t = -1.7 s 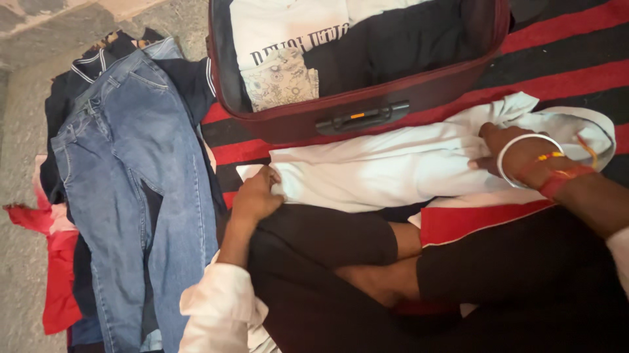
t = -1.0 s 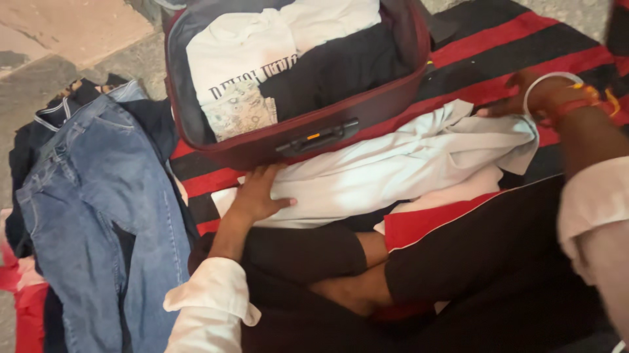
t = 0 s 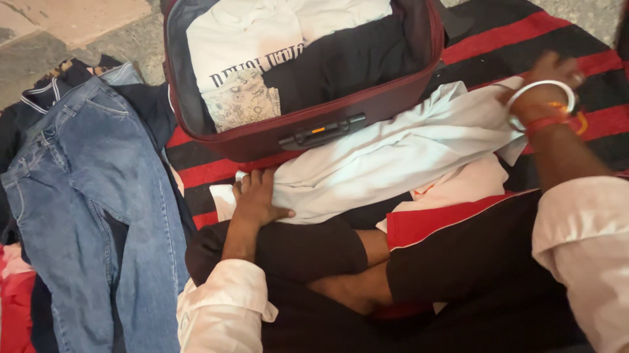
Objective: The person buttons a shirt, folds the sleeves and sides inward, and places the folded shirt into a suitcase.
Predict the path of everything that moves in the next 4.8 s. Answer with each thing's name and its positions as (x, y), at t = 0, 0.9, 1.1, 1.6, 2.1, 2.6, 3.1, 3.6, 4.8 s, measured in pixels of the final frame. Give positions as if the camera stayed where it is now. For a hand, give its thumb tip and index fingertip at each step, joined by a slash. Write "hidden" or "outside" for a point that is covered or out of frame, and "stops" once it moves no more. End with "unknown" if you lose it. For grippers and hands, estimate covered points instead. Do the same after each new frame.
white collared button-up shirt: (378, 159) (382, 163) (386, 160) (385, 158) (387, 153) (396, 153) (424, 144) (422, 147) (403, 146)
left hand: (293, 218)/(272, 168) (300, 214)/(265, 164) (295, 226)/(268, 166) (274, 216)/(239, 173) (259, 207)/(250, 181) (280, 179)/(272, 169) (330, 152)/(331, 153) (365, 190)/(353, 156) (373, 193)/(361, 157)
right hand: (497, 100)/(550, 70) (407, 148)/(426, 109) (369, 183)/(368, 139) (359, 196)/(355, 157) (337, 196)/(331, 173) (344, 184)/(343, 167) (396, 136)/(368, 142) (403, 136)/(406, 126) (485, 101)/(492, 69)

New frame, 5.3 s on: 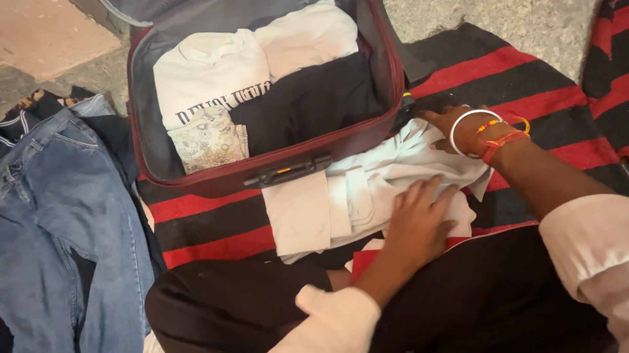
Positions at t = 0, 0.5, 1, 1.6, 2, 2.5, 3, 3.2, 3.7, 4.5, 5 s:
white collared button-up shirt: (378, 188) (379, 189) (381, 190) (353, 211) (320, 232) (324, 230) (320, 230) (325, 244) (370, 232) (359, 234) (363, 231)
left hand: (452, 225)/(451, 185) (475, 190)/(483, 160) (458, 191)/(468, 165) (371, 258)/(339, 226) (293, 270)/(293, 255) (296, 235)/(255, 227) (292, 236)/(294, 209) (297, 232)/(317, 208) (312, 162)/(319, 165) (309, 220)/(306, 210) (313, 224)/(314, 210)
right hand: (438, 148)/(422, 115) (430, 150)/(411, 115) (431, 144)/(434, 118) (368, 168)/(363, 165) (295, 178)/(294, 179) (300, 218)/(284, 207) (346, 201)/(315, 163) (375, 216)/(319, 155) (390, 195)/(378, 187) (372, 200)/(379, 186) (382, 177)/(378, 175)

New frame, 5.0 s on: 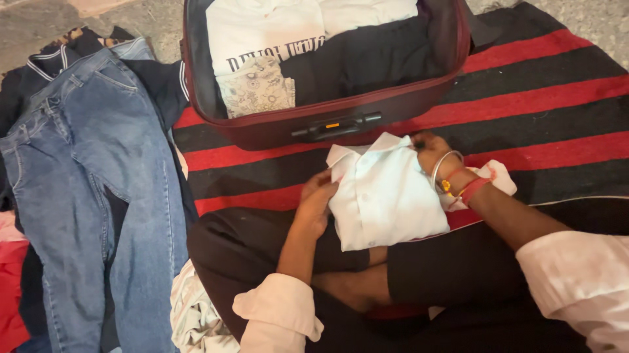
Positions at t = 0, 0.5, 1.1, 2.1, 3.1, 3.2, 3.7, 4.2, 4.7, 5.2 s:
white collared button-up shirt: (385, 196) (382, 191) (380, 193) (380, 199) (381, 202) (382, 202) (381, 201) (381, 204) (353, 186) (255, 34)
left hand: (338, 182)/(339, 170) (329, 173)/(311, 160) (386, 205)/(360, 174) (384, 196)/(357, 169) (363, 190)/(338, 167) (363, 189)/(338, 166) (365, 192)/(338, 167) (365, 196)/(340, 171) (332, 203)/(301, 149) (223, 29)/outside
right hand: (410, 146)/(405, 143) (422, 144)/(430, 134) (383, 195)/(388, 163) (381, 199)/(388, 161) (393, 176)/(405, 157) (395, 173)/(406, 159) (390, 177)/(403, 160) (387, 183)/(397, 165) (400, 174)/(392, 143) outside

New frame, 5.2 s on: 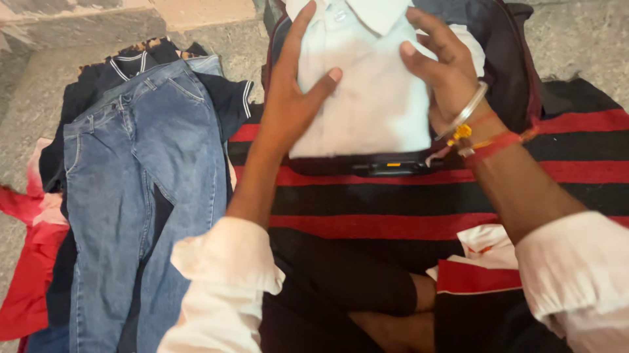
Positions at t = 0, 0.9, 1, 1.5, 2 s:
white collared button-up shirt: (362, 78) (329, 98) stops
left hand: (340, 72)/(310, 10) (312, 116)/(288, 77) (309, 114)/(286, 76) (317, 97)/(296, 60) (336, 113)/(313, 78)
right hand: (408, 50)/(409, 16) (346, 105)/(350, 85) (342, 105)/(346, 84) (336, 86)/(340, 43) (335, 117)/(335, 82)

